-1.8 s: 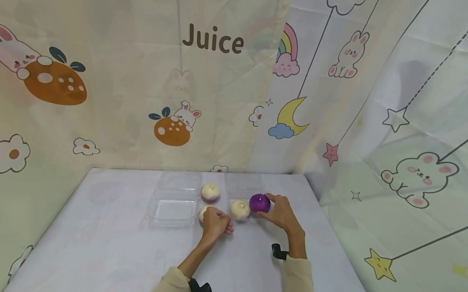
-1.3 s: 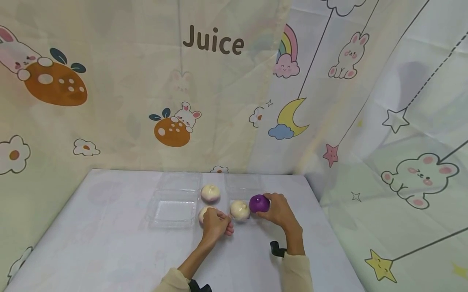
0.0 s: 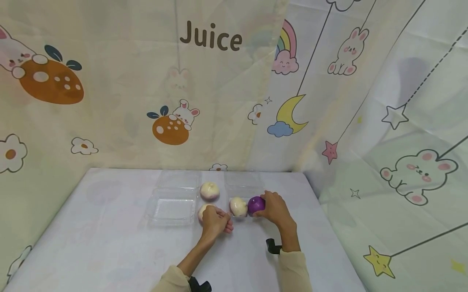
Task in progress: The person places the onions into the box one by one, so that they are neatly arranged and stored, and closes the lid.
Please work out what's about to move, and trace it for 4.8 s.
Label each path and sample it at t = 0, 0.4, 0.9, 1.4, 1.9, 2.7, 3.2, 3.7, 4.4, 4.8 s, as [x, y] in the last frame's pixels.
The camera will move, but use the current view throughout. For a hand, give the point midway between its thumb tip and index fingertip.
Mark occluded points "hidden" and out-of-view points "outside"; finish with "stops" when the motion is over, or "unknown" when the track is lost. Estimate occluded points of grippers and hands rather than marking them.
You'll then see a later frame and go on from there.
right hand: [259, 209] [259, 209] [259, 207] [260, 200] [270, 185] [270, 186] [268, 184] [269, 182] stops

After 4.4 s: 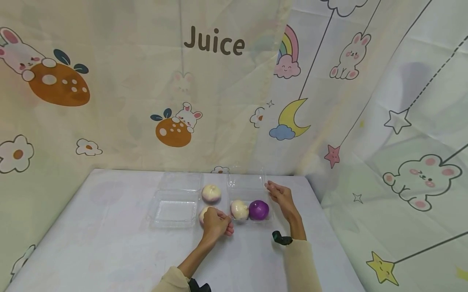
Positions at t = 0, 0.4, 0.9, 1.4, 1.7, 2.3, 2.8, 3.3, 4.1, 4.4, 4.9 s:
right hand: [271, 185] [273, 184] [274, 185] [276, 184] [277, 185] [277, 185] [276, 187] [276, 189] [276, 193] stops

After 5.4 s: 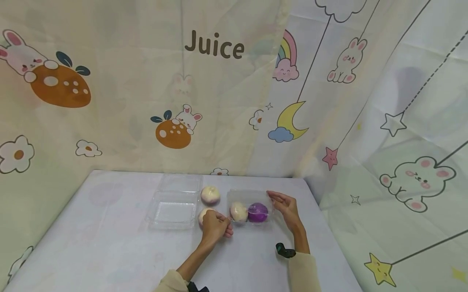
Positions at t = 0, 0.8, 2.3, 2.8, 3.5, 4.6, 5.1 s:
right hand: [273, 198] [272, 201] [272, 200] [279, 193] [277, 211] [276, 224] [275, 224]

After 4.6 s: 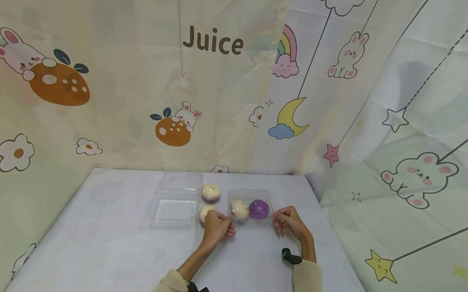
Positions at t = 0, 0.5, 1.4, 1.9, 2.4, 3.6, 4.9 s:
purple onion: [259, 209] [259, 209] [259, 209] [260, 206] [259, 203] stops
white onion: [241, 209] [241, 209] [240, 209] [241, 206] [241, 202] [241, 198] [240, 198]
left hand: [233, 221] [234, 220] [234, 221] [234, 217] [233, 212] [233, 208] [180, 191]
right hand: [276, 222] [276, 221] [276, 222] [276, 219] [274, 214] [274, 210] [284, 202]

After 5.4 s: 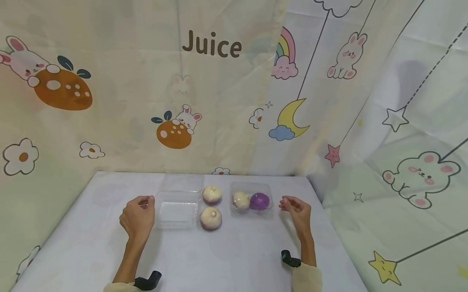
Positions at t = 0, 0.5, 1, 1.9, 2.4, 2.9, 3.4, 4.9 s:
left hand: [150, 198] [150, 209] [150, 212] stops
right hand: [286, 201] [286, 200] [284, 198] [274, 199] [265, 201] [257, 205] [251, 207] [237, 210]

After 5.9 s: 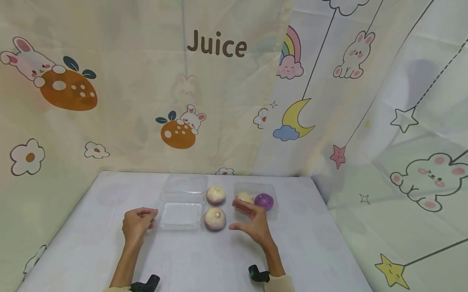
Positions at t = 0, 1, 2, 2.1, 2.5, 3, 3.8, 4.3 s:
right hand: [233, 216] [226, 218] [222, 220] stops

